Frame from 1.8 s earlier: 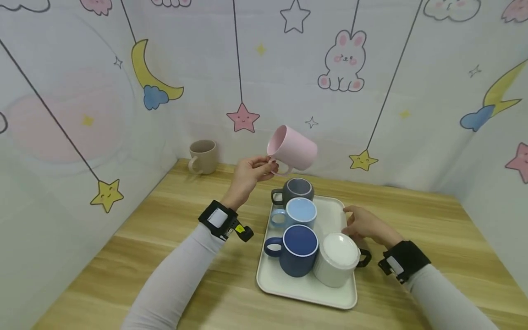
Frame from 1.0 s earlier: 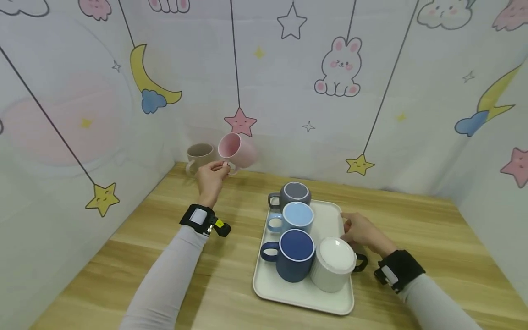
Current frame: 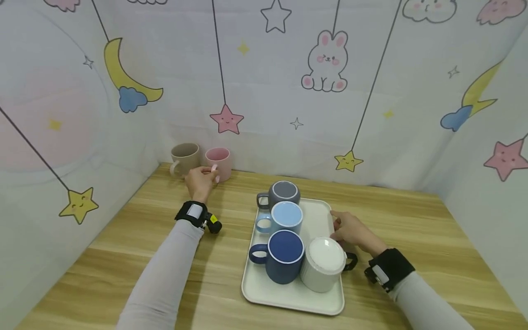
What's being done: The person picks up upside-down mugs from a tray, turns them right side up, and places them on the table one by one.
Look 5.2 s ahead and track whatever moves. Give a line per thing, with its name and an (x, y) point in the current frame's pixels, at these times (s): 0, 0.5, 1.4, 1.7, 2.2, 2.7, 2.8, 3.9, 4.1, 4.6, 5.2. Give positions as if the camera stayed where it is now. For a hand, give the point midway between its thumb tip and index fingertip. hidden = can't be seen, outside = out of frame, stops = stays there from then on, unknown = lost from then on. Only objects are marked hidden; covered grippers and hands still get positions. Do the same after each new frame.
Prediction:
left hand: (212, 169) (211, 169) (254, 213) (253, 212) (254, 212) (254, 213) stops
right hand: (324, 224) (321, 227) (322, 230) (323, 230) (321, 229) (327, 222) (328, 220) (333, 258) (333, 262) stops

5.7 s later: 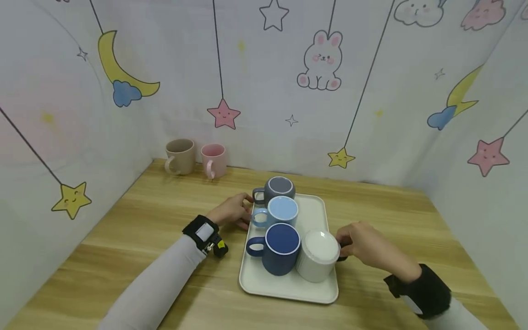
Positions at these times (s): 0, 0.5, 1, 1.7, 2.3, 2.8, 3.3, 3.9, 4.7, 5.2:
white ribbed mug with black handle: (318, 256) (318, 256) (320, 249) (323, 235) (325, 213) (318, 184) (305, 175) (302, 158) (295, 152) (297, 151)
right hand: (330, 254) (329, 252) (332, 245) (335, 232) (339, 212) (332, 189) (320, 180) (316, 169) (306, 164) (305, 165)

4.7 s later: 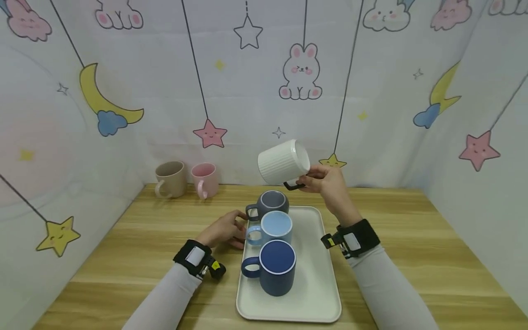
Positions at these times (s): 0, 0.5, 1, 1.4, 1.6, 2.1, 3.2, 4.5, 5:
white ribbed mug with black handle: (284, 162) (285, 162) (282, 162) (278, 162) (276, 163) (281, 164) (251, 155) (238, 176) (238, 180)
left hand: (243, 226) (236, 219) (246, 188) (265, 187) (269, 186) (263, 183) (236, 173) (225, 187) (228, 189)
right hand: (294, 174) (293, 175) (289, 176) (284, 179) (280, 180) (279, 183) (315, 215) (315, 221) (315, 221)

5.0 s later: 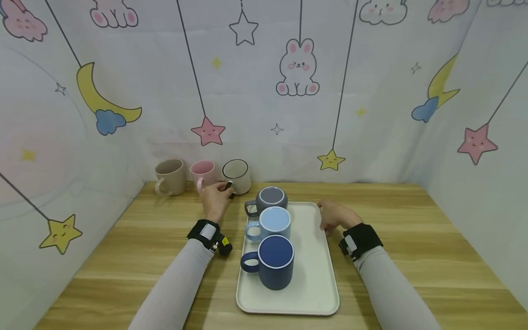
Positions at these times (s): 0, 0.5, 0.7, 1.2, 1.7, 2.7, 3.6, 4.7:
left hand: (227, 186) (233, 182) (232, 182) (226, 187) (236, 200) (245, 214) (250, 202) (253, 203)

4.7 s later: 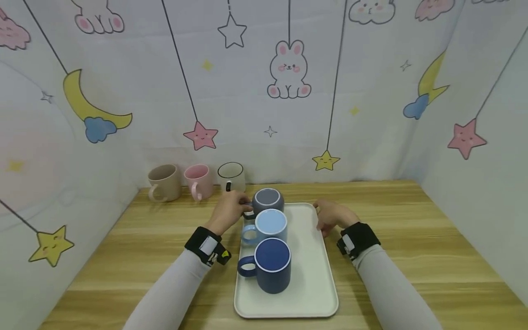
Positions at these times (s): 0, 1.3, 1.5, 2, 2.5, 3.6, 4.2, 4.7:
dark gray mug: (267, 203) (265, 174) (261, 169) (255, 156) (259, 155) (270, 160) stops
left hand: (248, 206) (245, 186) (244, 183) (243, 175) (248, 175) (263, 185) (262, 190) (242, 209)

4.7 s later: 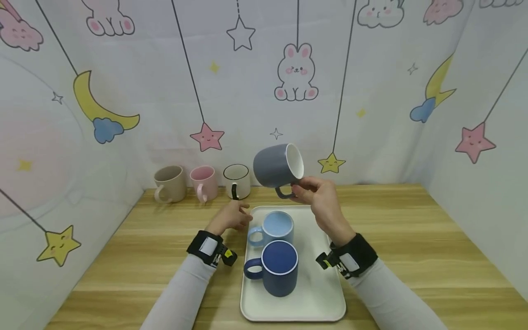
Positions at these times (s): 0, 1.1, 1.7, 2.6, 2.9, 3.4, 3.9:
dark gray mug: (278, 166) (274, 170) (270, 179) stops
right hand: (287, 184) (276, 181) (271, 187) (266, 190) (265, 190) (279, 187) (301, 196)

